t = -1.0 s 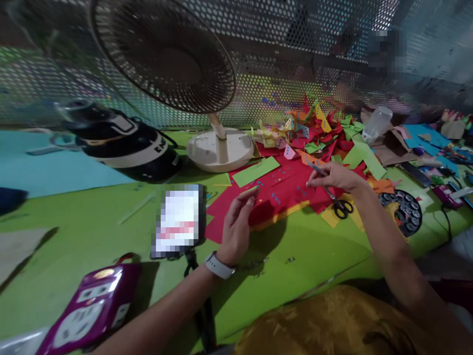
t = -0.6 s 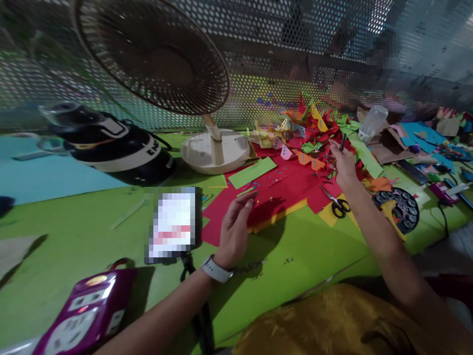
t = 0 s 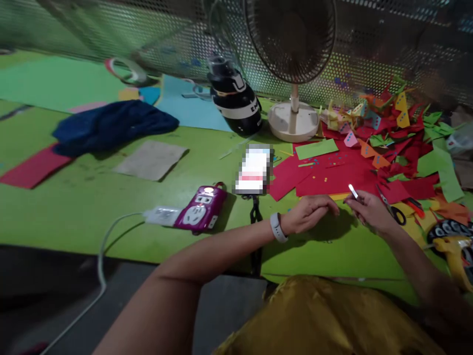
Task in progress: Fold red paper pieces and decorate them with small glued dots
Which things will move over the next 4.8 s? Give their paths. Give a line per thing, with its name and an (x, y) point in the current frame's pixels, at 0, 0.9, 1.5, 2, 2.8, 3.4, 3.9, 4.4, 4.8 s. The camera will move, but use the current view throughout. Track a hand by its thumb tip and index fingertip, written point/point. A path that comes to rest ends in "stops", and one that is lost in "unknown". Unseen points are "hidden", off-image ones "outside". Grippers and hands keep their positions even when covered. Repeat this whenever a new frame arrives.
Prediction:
thin metal craft tool: (356, 194) (341, 225) (394, 201) (436, 190) (398, 197) (383, 199) hidden hidden hidden
left hand: (329, 206)/(337, 217) (342, 231)/(338, 242) (337, 217)/(323, 230) (340, 229)/(327, 236) (332, 224)/(336, 193) (331, 223)/(333, 191) (328, 218)/(333, 193) (328, 221)/(335, 198) (317, 200)/(326, 182)
right hand: (342, 203)/(345, 203) (333, 238)/(328, 197) (380, 192)/(376, 186) (418, 178)/(416, 175) (364, 203)/(361, 190) (383, 200)/(383, 192) (346, 197)/(342, 185) (345, 209)/(345, 192) (349, 193)/(346, 182)

